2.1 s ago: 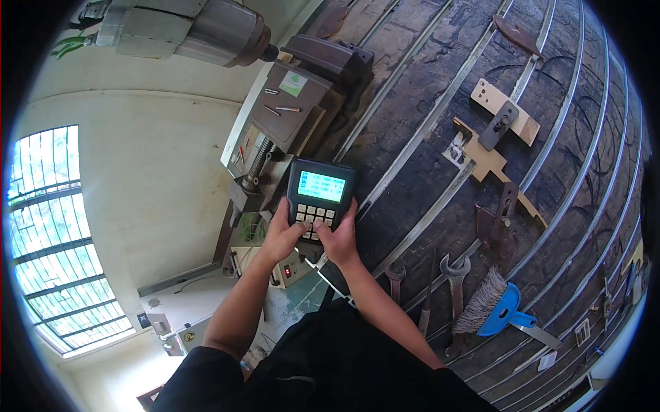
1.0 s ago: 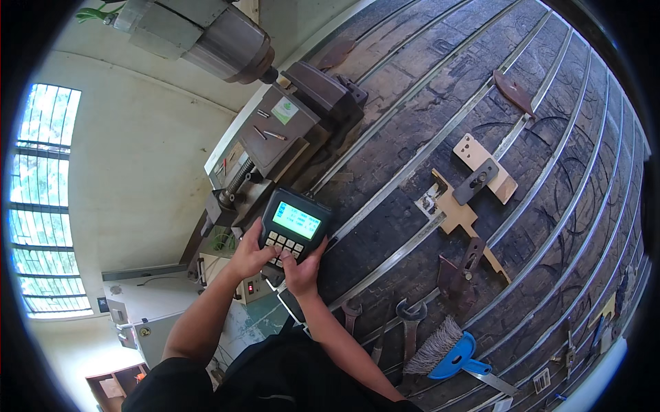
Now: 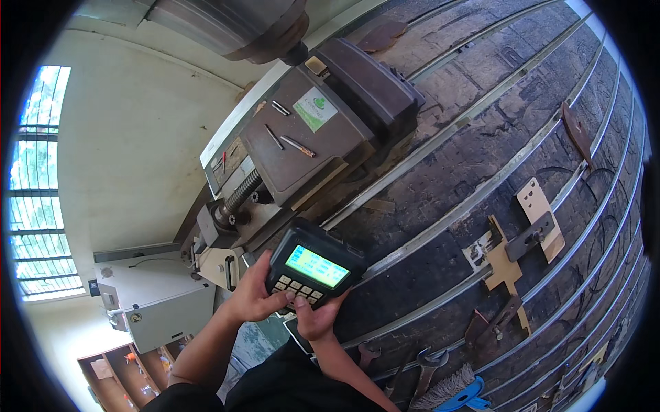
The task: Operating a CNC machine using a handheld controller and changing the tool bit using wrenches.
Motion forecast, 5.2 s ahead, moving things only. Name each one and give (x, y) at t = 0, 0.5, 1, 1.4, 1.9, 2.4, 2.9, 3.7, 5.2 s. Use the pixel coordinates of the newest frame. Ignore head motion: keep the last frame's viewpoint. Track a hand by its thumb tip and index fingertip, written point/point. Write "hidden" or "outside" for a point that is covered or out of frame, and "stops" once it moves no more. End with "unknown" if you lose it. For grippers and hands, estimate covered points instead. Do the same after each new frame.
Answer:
black handheld CNC controller: (311, 273) (313, 271) (315, 269) (314, 269) (313, 268) (315, 267) (316, 267) (307, 267) (318, 257)
left hand: (291, 295)/(287, 262) (292, 294)/(289, 259) (293, 291)/(291, 256) (293, 292)/(292, 255) (291, 291)/(292, 255) (292, 293)/(291, 255) (293, 291)/(291, 255) (290, 288)/(287, 248) (302, 272)/(298, 240)
right hand: (300, 297)/(338, 267) (298, 297)/(337, 268) (299, 294)/(338, 267) (299, 295)/(339, 268) (298, 295)/(338, 266) (298, 294)/(339, 267) (298, 292)/(339, 266) (311, 290)/(333, 263) (316, 281)/(343, 254)

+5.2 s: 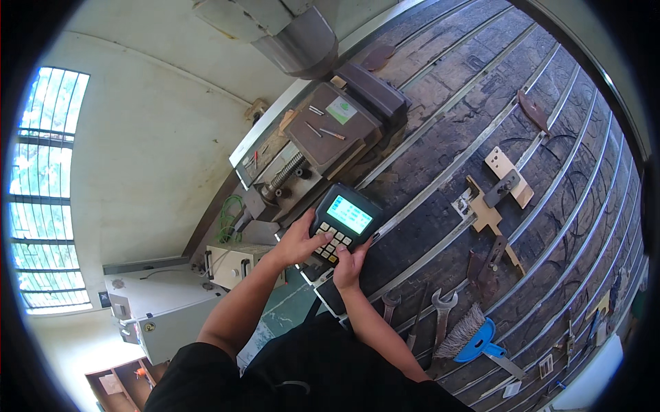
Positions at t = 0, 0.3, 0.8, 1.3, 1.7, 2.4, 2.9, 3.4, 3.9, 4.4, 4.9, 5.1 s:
left hand: (331, 236)/(324, 216) (328, 227)/(325, 216) (324, 226)/(327, 217) (316, 225)/(321, 213) (323, 226)/(327, 214) (321, 230)/(324, 217) (320, 229)/(324, 217) (320, 232)/(322, 213) (326, 238)/(322, 214) (308, 258)/(318, 228) (313, 256)/(329, 223) (332, 243)/(329, 223)
right hand: (341, 246)/(360, 224) (340, 245)/(358, 225) (337, 249)/(361, 228) (325, 248)/(358, 229) (330, 250)/(362, 230) (329, 253)/(359, 232) (329, 253)/(359, 231) (328, 253)/(359, 230) (327, 252)/(359, 231) (333, 249)/(360, 228) (339, 246)/(362, 226) (342, 245)/(365, 226)

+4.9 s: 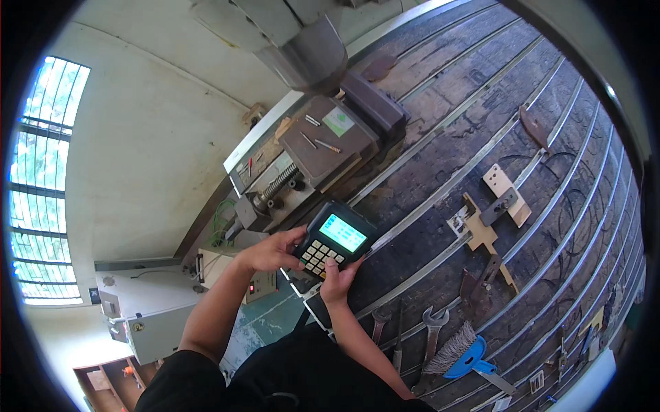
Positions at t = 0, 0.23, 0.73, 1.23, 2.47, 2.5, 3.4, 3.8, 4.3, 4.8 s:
black handheld CNC controller: (334, 242) (338, 241) (343, 246) (313, 287) (281, 267) (281, 267) (296, 275) (326, 263) (344, 241) (333, 247)
shiny silver open-ended wrench: (378, 330) (378, 330) (378, 330) (378, 330) (378, 330) (378, 330) (378, 330) (378, 330) (383, 326) (339, 241)
left hand: (304, 269)/(321, 236) (323, 256)/(321, 236) (335, 253)/(333, 229) (303, 284)/(314, 263) (278, 266)/(290, 252) (278, 266)/(291, 253) (287, 273)/(299, 260) (321, 252)/(327, 242) (342, 233)/(337, 212) (318, 262)/(328, 255)
right hand: (330, 260)/(354, 240) (334, 258)/(357, 240) (352, 260)/(369, 244) (310, 305)/(350, 301) (283, 291)/(318, 283) (283, 291)/(318, 283) (305, 291)/(329, 284) (334, 298)/(366, 297) (375, 345)/(390, 339) (319, 272)/(325, 263)

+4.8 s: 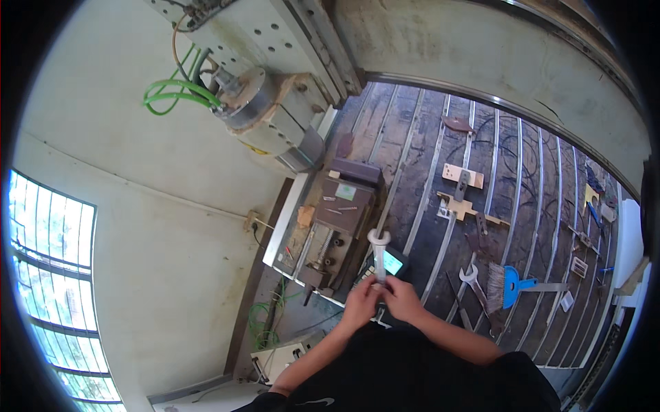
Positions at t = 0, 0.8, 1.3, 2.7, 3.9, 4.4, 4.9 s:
shiny silver open-ended wrench: (379, 265) (299, 207) (297, 211) (295, 207) (302, 212) (286, 207) (284, 197)
left hand: (374, 285)/(377, 279) (300, 207)/(302, 209) (300, 206)/(302, 212) (303, 200)/(304, 205) (311, 197)/(313, 201) (301, 197)/(303, 201) (310, 188)/(315, 193)
right hand: (379, 289)/(379, 283) (325, 186)/(320, 163) (311, 189)/(313, 171) (309, 185)/(308, 173) (313, 190)/(312, 167) (319, 185)/(312, 176) (345, 186)/(341, 175)

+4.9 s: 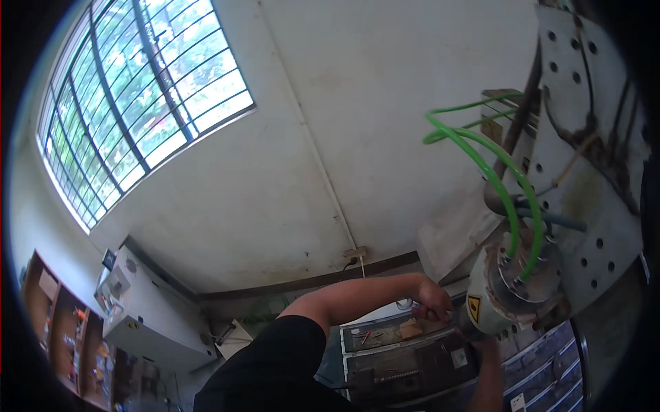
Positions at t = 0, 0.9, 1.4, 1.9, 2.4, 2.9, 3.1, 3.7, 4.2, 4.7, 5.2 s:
shiny silver open-ended wrench: (423, 308) (421, 311) (423, 335) (482, 360) (443, 314) (462, 367) (485, 363) (441, 306) (452, 359) (441, 364) outside
small metal tool bit: hidden hidden hidden hidden hidden hidden hidden hidden hidden (480, 328) (453, 361)
left hand: (446, 322)/(443, 328) (457, 320)/(453, 324) (457, 335)/(453, 341) (488, 343)/(491, 347) (450, 324)/(441, 327) (469, 345)/(467, 351) (486, 340)/(484, 346) (444, 319)/(436, 319) (460, 339)/(459, 345) (452, 348)/(451, 353) outside
right hand: (458, 333)/(465, 322) (467, 328)/(471, 328) (469, 322)/(473, 320) (454, 314)/(461, 307) (461, 329)/(465, 328) (454, 322)/(465, 308) (453, 323)/(462, 310) (443, 327)/(448, 319) (459, 322)/(468, 314) (476, 331)/(482, 324) (457, 367)/(457, 365)

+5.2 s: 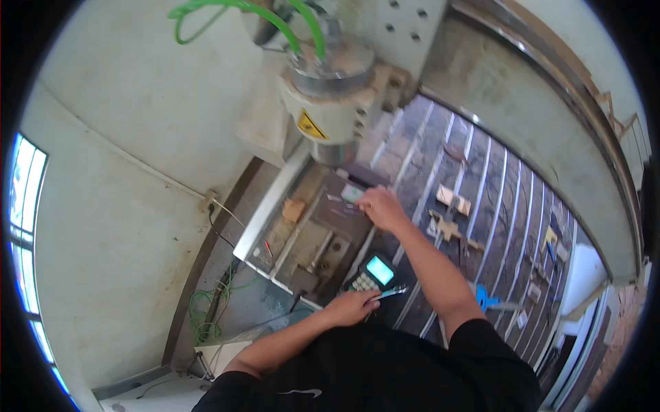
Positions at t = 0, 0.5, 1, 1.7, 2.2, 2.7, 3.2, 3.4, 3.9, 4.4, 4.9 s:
shiny silver open-ended wrench: (377, 297) (395, 319) (438, 319) (447, 307) (440, 319) stops
black collet nut: hidden hidden hidden hidden hidden hidden (338, 176) (346, 174) (412, 233) (410, 319) (411, 317)
left hand: (376, 303)/(378, 294) (390, 323)/(400, 317) (396, 309)/(402, 300) (362, 285)/(362, 276) (355, 171)/(339, 149) (359, 194)/(339, 164) (353, 177)/(340, 158) (354, 175)/(342, 156) (333, 166)/(326, 161) (328, 159)/(320, 156) (328, 158)/(323, 152)
right hand: (363, 207)/(361, 205) (401, 335)/(407, 312) (433, 335)/(440, 324) (440, 305)/(449, 293) (373, 172)/(362, 177) (342, 152)/(336, 158) (342, 155)/(329, 157) (353, 158)/(343, 163) (401, 231)/(407, 227) (405, 321)/(413, 316) (440, 328)/(448, 318)

